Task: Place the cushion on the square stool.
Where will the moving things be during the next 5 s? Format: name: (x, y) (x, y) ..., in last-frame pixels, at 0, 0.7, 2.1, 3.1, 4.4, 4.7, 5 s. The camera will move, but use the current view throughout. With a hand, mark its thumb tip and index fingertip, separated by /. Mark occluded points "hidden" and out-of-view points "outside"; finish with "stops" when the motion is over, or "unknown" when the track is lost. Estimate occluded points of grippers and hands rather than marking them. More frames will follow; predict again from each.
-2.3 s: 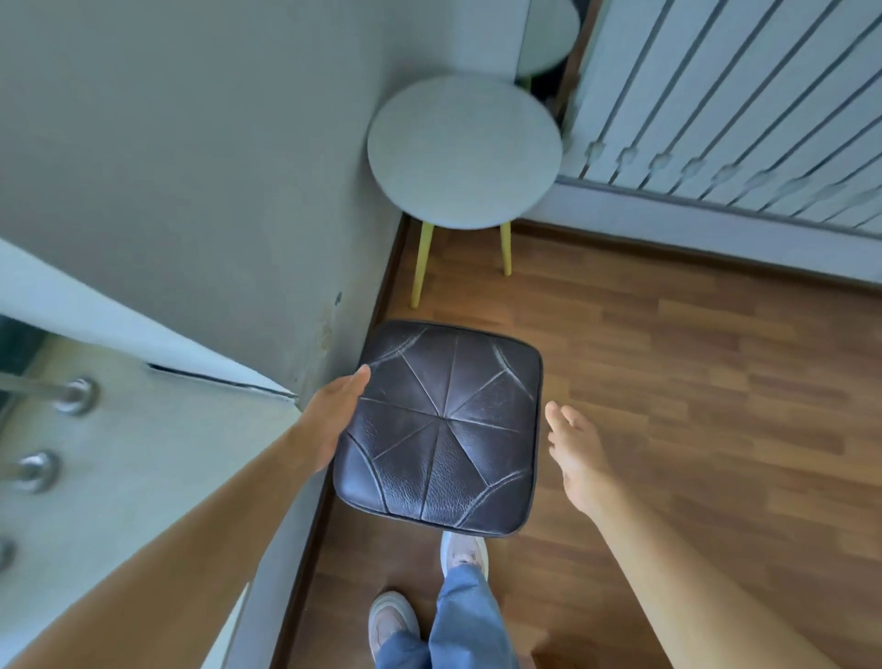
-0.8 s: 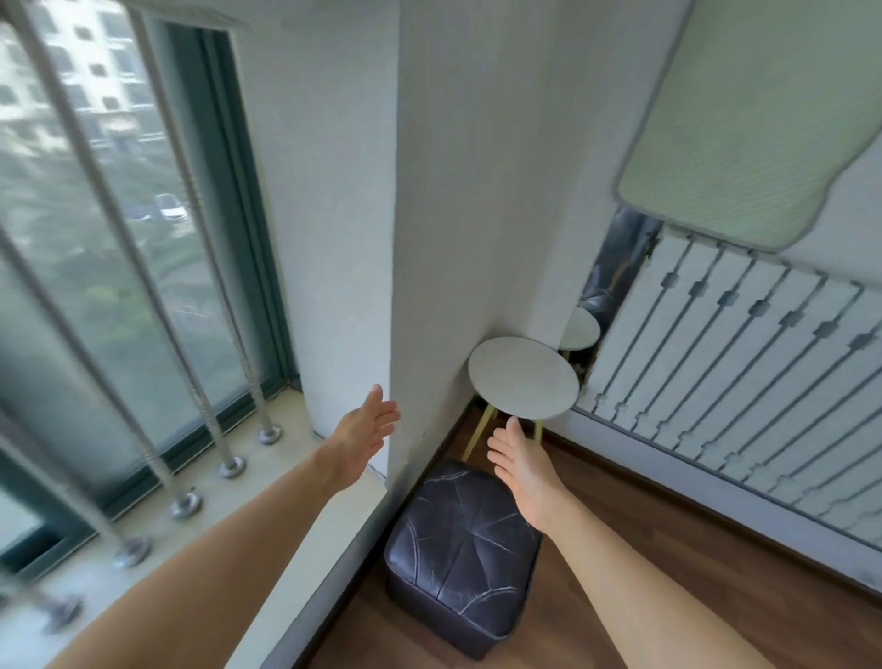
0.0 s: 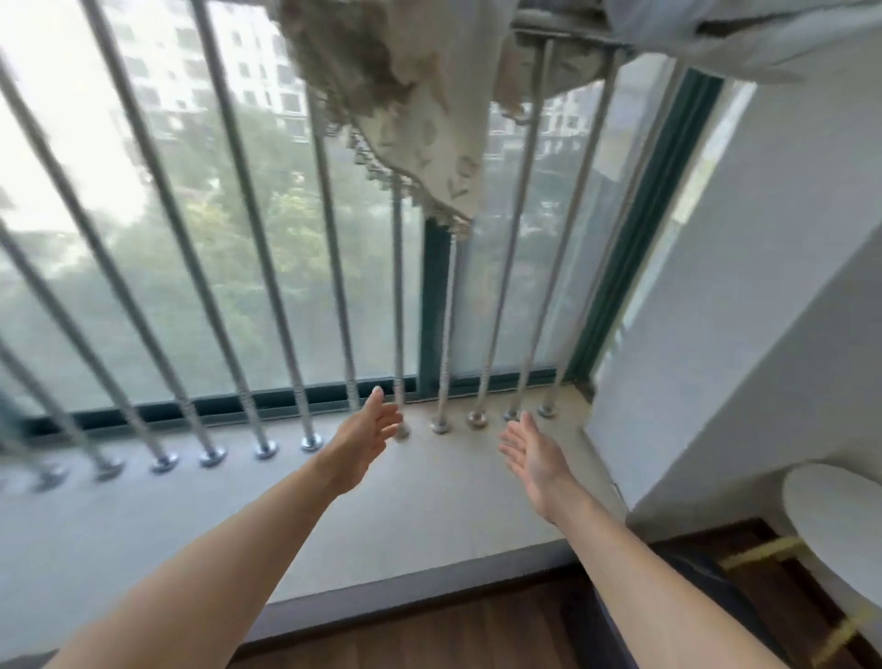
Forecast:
left hand: (379, 391)/(399, 408) outside outside outside outside outside outside
right hand: (525, 412)/(508, 424) outside/(15, 497) outside outside outside outside outside

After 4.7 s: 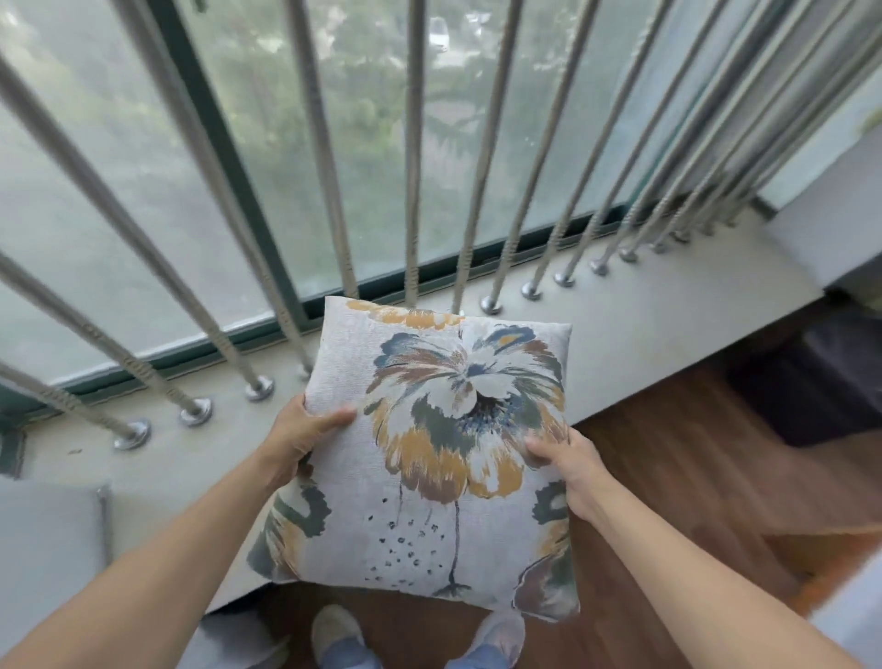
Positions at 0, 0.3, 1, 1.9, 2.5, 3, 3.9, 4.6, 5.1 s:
floral cushion: (430, 452) (561, 438) (855, 474) outside outside outside outside outside outside
left hand: (361, 413)/(339, 402) (507, 381)/(475, 365) (853, 388)/(796, 359) outside outside outside outside outside outside/(869, 297)
right hand: (520, 445)/(527, 431) (672, 446)/(684, 436) outside outside outside outside outside outside outside

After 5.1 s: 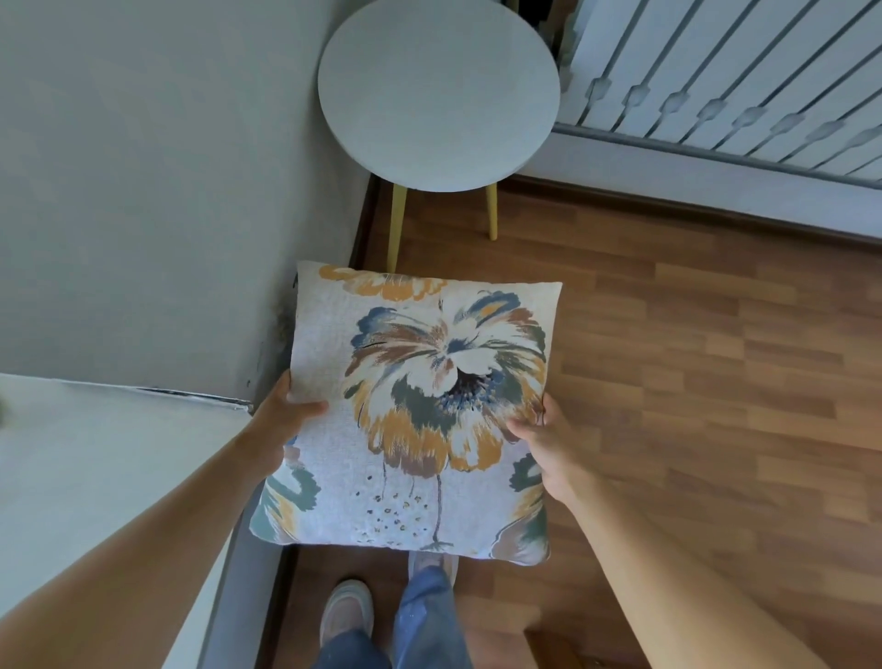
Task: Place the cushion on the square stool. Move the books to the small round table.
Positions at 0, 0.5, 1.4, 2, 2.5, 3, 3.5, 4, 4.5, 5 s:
floral cushion: (416, 410) (425, 425) (425, 425) (425, 425) (425, 425) hidden hidden hidden hidden hidden
right hand: (499, 415)/(531, 388) (524, 445)/(559, 422) unknown

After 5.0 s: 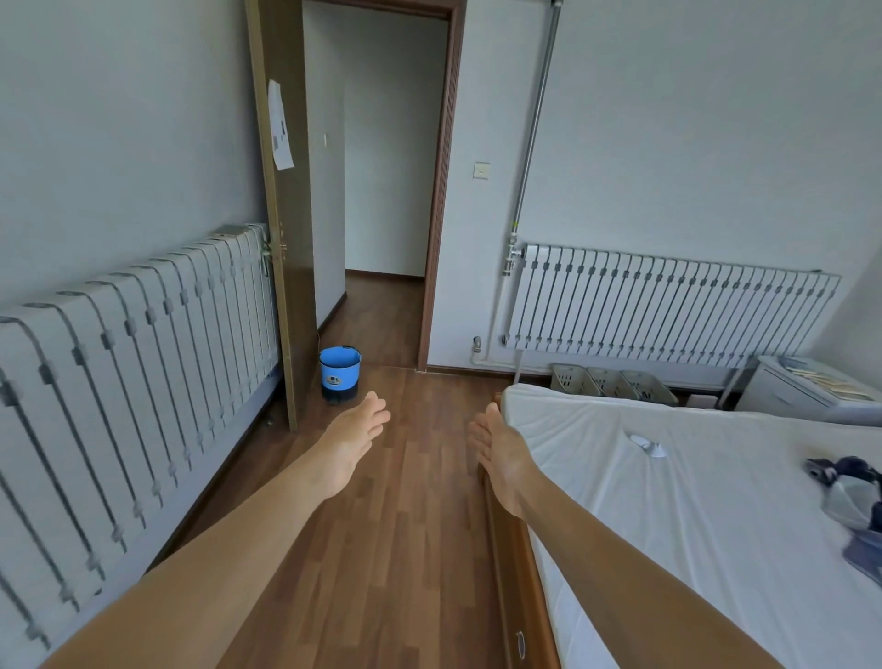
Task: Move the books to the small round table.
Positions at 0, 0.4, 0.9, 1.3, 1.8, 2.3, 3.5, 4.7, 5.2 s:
left hand: (374, 394)/(386, 403) (429, 330)/(435, 340) (425, 310)/(431, 322) (402, 276)/(409, 290) (414, 273)/(421, 286) (456, 252)/(460, 264) (492, 244)/(498, 255) (586, 253)/(590, 263) (626, 251)/(630, 261)
right hand: (489, 405)/(473, 419) (508, 340)/(494, 354) (488, 321)/(479, 335) (460, 291)/(455, 305) (465, 287)/(462, 300) (498, 268)/(490, 281) (518, 256)/(517, 269) (605, 265)/(605, 276) (643, 261)/(644, 273)

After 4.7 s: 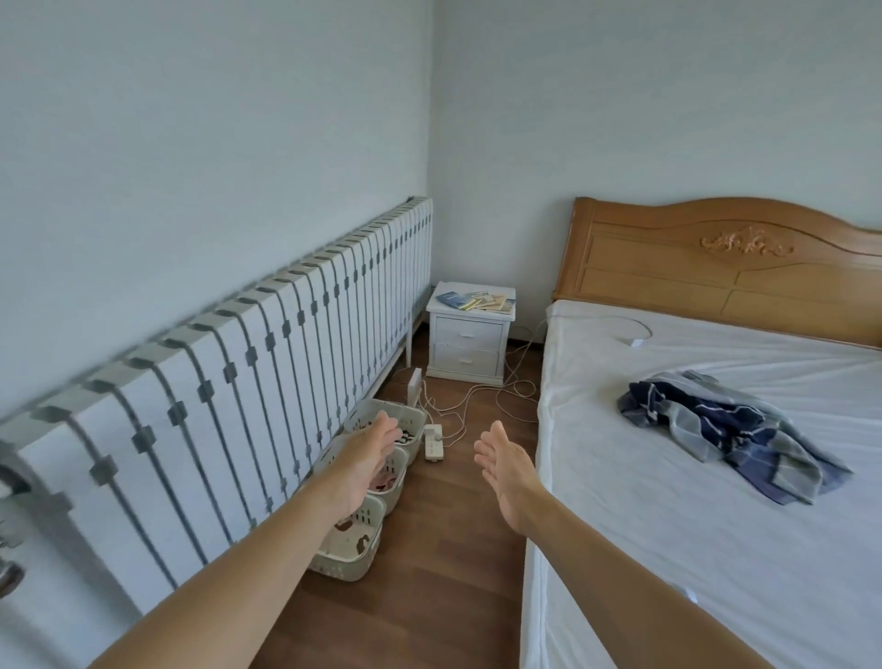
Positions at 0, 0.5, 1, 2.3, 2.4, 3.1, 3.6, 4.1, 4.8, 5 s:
left hand: (387, 412)/(397, 422) (398, 317)/(407, 330) (423, 297)/(433, 310) (493, 237)/(496, 247) (490, 236)/(494, 245) (492, 235)/(493, 243) (486, 248)/(486, 257) (466, 264)/(464, 273) (454, 296)/(452, 296) (460, 297)/(455, 297)
right hand: (493, 425)/(480, 437) (479, 333)/(474, 349) (490, 307)/(486, 323) (537, 239)/(533, 251) (533, 238)/(530, 250) (528, 237)/(522, 245) (526, 248)/(521, 258) (512, 265)/(509, 275) (508, 294)/(506, 299) (508, 298)/(506, 301)

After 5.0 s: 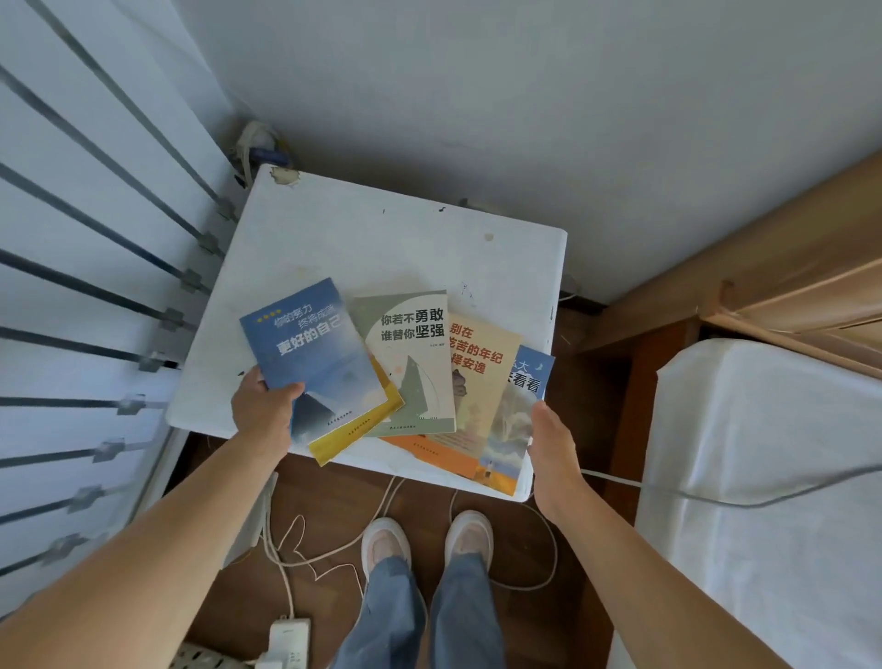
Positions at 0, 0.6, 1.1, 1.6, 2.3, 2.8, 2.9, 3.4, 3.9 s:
stack of paperback books: (402, 379) (457, 375) (500, 392) (498, 398) (471, 374) (482, 375) (483, 373) (481, 374) (485, 381)
left hand: (305, 387)/(290, 368) (428, 378)/(412, 350) (484, 407)/(452, 376) (487, 402)/(465, 392) (457, 408)/(445, 353) (469, 412)/(430, 320) (466, 411)/(432, 325) (459, 406)/(441, 359) (472, 395)/(443, 362)
right hand: (524, 402)/(511, 404) (544, 408)/(526, 413) (551, 412)/(530, 414) (534, 420)/(534, 407) (508, 408)/(524, 351) (499, 418)/(530, 351) (496, 418)/(523, 356) (495, 409)/(512, 367) (505, 422)/(518, 374)

